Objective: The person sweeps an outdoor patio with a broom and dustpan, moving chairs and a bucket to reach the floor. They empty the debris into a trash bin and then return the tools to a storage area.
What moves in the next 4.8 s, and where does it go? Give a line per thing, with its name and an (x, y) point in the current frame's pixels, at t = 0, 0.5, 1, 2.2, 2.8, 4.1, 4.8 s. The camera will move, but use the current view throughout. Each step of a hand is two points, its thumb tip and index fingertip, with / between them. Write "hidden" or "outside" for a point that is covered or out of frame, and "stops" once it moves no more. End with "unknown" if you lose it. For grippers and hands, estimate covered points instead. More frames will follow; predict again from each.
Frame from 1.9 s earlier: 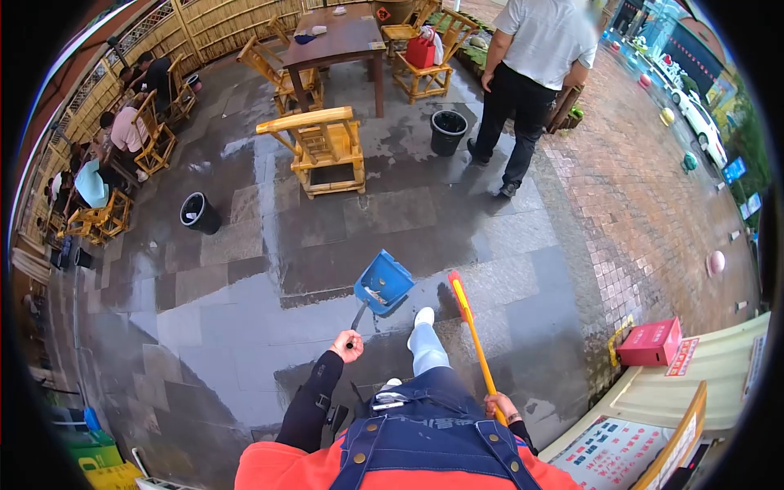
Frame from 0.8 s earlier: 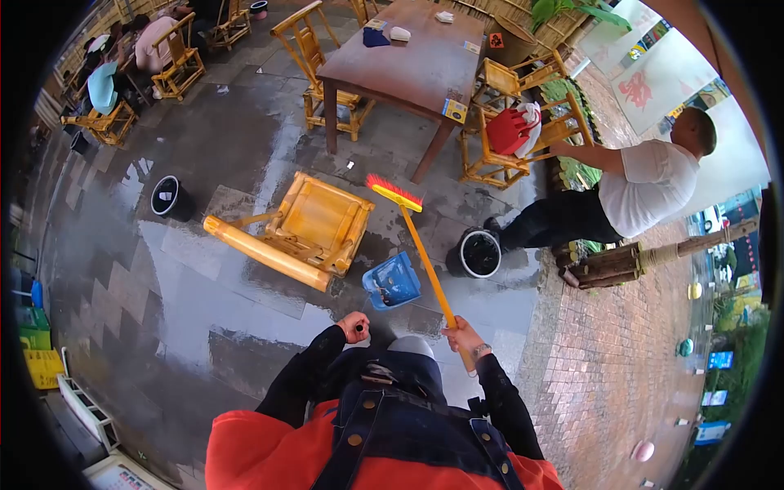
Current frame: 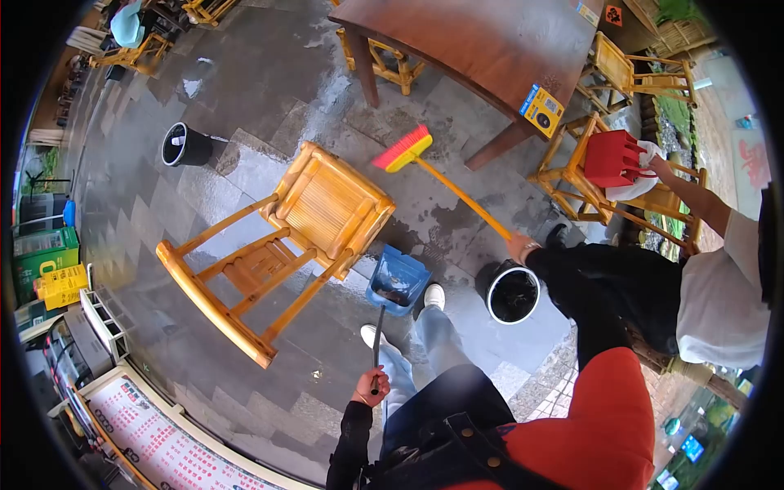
orange-handled broom with red bristles: (446, 183) (471, 190) (493, 249) (475, 310) (537, 286) (452, 368) (289, 437)
blue long-handled dustpan: (397, 281) (409, 276) (419, 252) (425, 255) (441, 258) (417, 267) (273, 389)
left hand: (382, 373)/(382, 369) (391, 347)/(386, 351) (409, 302)/(405, 307) (425, 280)/(423, 283) (437, 296)/(434, 298) (403, 333)/(398, 337) (294, 398)/(297, 396)
right hand: (505, 239)/(514, 239) (531, 260)/(537, 262) (537, 331)/(540, 336) (511, 393)/(512, 388) (537, 336)/(534, 346) (500, 434)/(502, 440) (284, 485)/(294, 488)

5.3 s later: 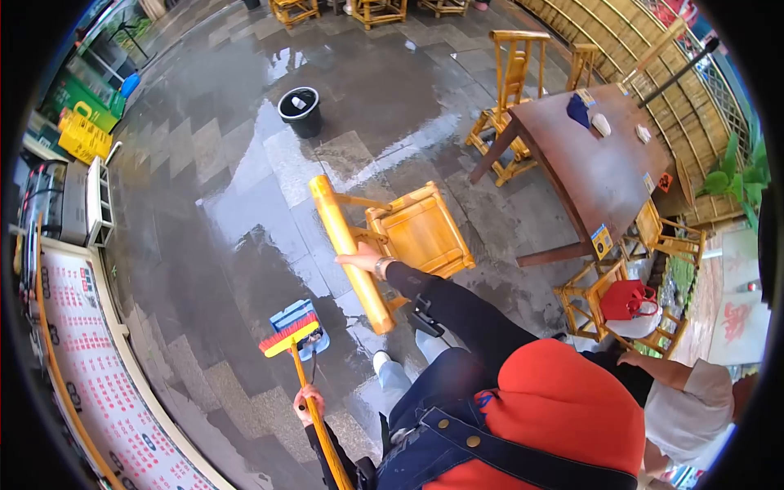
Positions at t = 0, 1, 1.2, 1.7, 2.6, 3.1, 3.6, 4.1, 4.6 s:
orange-handled broom with red bristles: (306, 392) (274, 338) (271, 292) (314, 163) (328, 85) (311, 111) (306, 127) (316, 110) (369, 114)
blue long-handled dustpan: (303, 331) (286, 273) (276, 225) (285, 136) (281, 126) (271, 129) (269, 132) (265, 133) (233, 93)
bamboo chair: (398, 239) (508, 207) (506, 214) (498, 194) stops
left hand: (301, 390)/(303, 391) (267, 315)/(268, 312) (263, 260)/(266, 258) (293, 149)/(298, 149) (292, 138)/(290, 139) (289, 128)/(288, 129) (288, 131)/(288, 131) (273, 150)/(271, 152) (242, 131)/(238, 135)
right hand: (343, 257)/(353, 252) (548, 157)/(545, 160) (520, 198)/(523, 193) (322, 82)/(317, 95) (345, 92)/(348, 90) (333, 100)/(337, 105) (323, 125)/(327, 124) (334, 117)/(335, 118) (391, 125)/(399, 120)

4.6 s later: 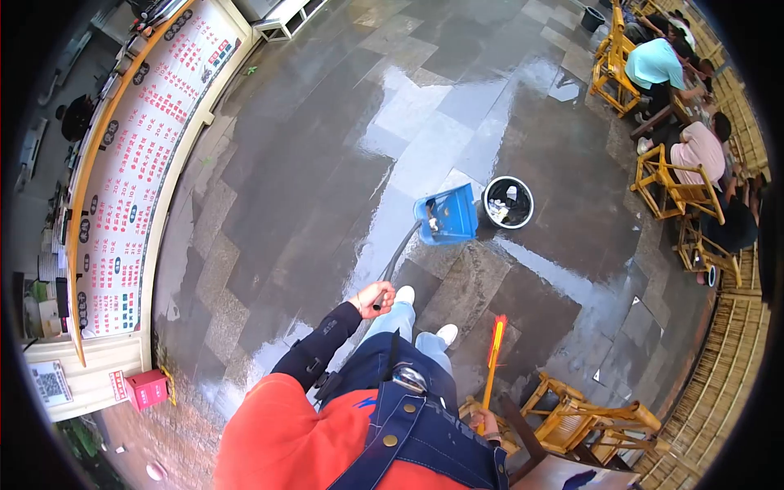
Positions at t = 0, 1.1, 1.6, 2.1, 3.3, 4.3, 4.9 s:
orange-handled broom with red bristles: (491, 374) (513, 396) (517, 393) (517, 395) (519, 380) (508, 394) (519, 378)
blue long-handled dustpan: (446, 217) (541, 207) (541, 207) (542, 208) (551, 209) (537, 208) (545, 210)
left hand: (394, 290)/(384, 295) (483, 298)/(475, 293) (476, 303)/(468, 300) (474, 301)/(466, 297) (480, 291)/(472, 289) (463, 309)/(455, 306) (471, 304)/(463, 302)
right hand: (478, 409)/(483, 417) (496, 428)/(498, 428) (501, 427)/(503, 433) (501, 429)/(504, 427) (491, 449)/(503, 436) (486, 449)/(497, 436) (493, 452)/(509, 438)

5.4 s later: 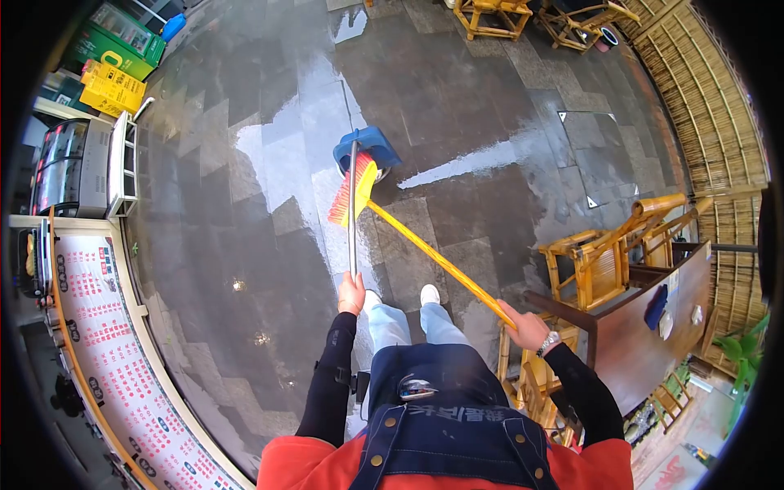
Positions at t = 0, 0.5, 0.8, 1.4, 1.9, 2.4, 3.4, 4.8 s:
orange-handled broom with red bristles: (423, 245) (420, 254) (419, 250) (423, 259) (445, 263) (449, 287) (382, 312) (389, 370)
blue long-handled dustpan: (366, 148) (350, 126) (354, 137) (355, 117) (321, 137) (231, 193) (216, 159) (262, 183)
left hand: (359, 274)/(353, 277) (352, 267)/(347, 272) (347, 255)/(346, 263) (338, 245)/(337, 252) (281, 226)/(282, 239) (212, 264)/(211, 276) (172, 203)/(166, 214) (206, 205)/(201, 213)
right hand: (512, 329)/(506, 301) (479, 323)/(476, 298) (486, 341)/(484, 315) (472, 332)/(473, 305) (499, 375)/(501, 348) (450, 336)/(450, 333) (355, 323)/(355, 326) (351, 386)/(354, 386)

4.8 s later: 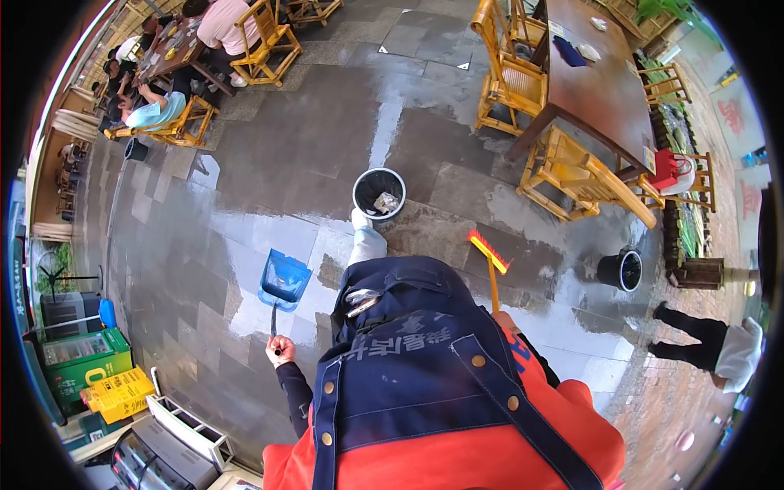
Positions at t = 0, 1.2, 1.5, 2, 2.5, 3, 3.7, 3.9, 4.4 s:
orange-handled broom with red bristles: (492, 279) (309, 237) (236, 239) (179, 241) (147, 286) (120, 298) (100, 327) (102, 329) (111, 336)
blue long-handled dustpan: (284, 281) (220, 305) (214, 329) (174, 355) (171, 371) (132, 370) (119, 368) (115, 362) (122, 355)
left hand: (268, 337)/(271, 345) (250, 344)/(252, 349) (233, 346)/(237, 354) (207, 351)/(207, 352) (181, 362)/(183, 364) (142, 371)/(143, 373) (124, 370)/(124, 371) (119, 365)/(120, 367) (123, 355)/(122, 356)
right hand: (489, 319)/(491, 317) (370, 234)/(373, 235) (284, 242)/(285, 241) (205, 226)/(204, 223) (155, 262)/(155, 260) (123, 288)/(123, 286) (100, 319)/(100, 318) (100, 322)/(101, 321) (107, 329)/(108, 327)

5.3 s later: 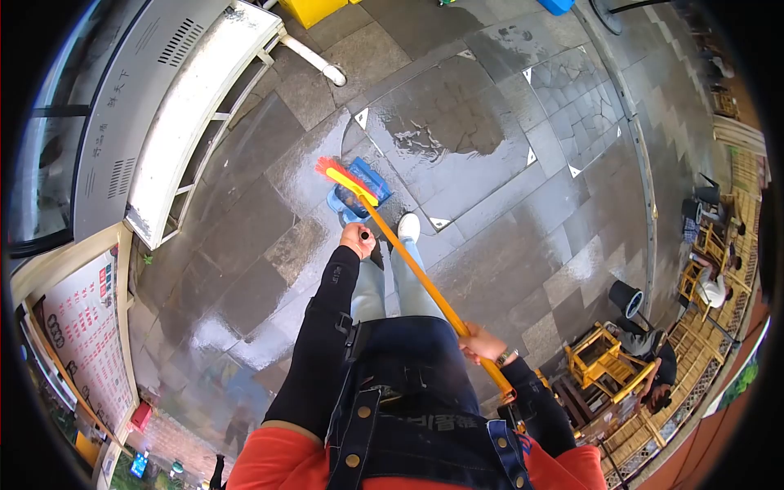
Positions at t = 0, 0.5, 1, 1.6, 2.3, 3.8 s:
orange-handled broom with red bristles: (410, 263) (406, 262) (488, 302) (537, 372) (637, 304) (720, 169)
blue long-handled dustpan: (360, 191) (361, 201) (386, 217) (541, 221) (671, 186) (716, 98)
left hand: (362, 223)/(359, 228) (357, 232)/(354, 239) (332, 270)/(322, 276) (467, 264)/(456, 269) (653, 196)/(652, 196) (716, 109)/(716, 109)
right hand: (460, 344)/(460, 338) (435, 330)/(438, 325) (460, 385)/(465, 383) (508, 386)/(508, 390) (612, 334)/(611, 337) (720, 186)/(720, 187)

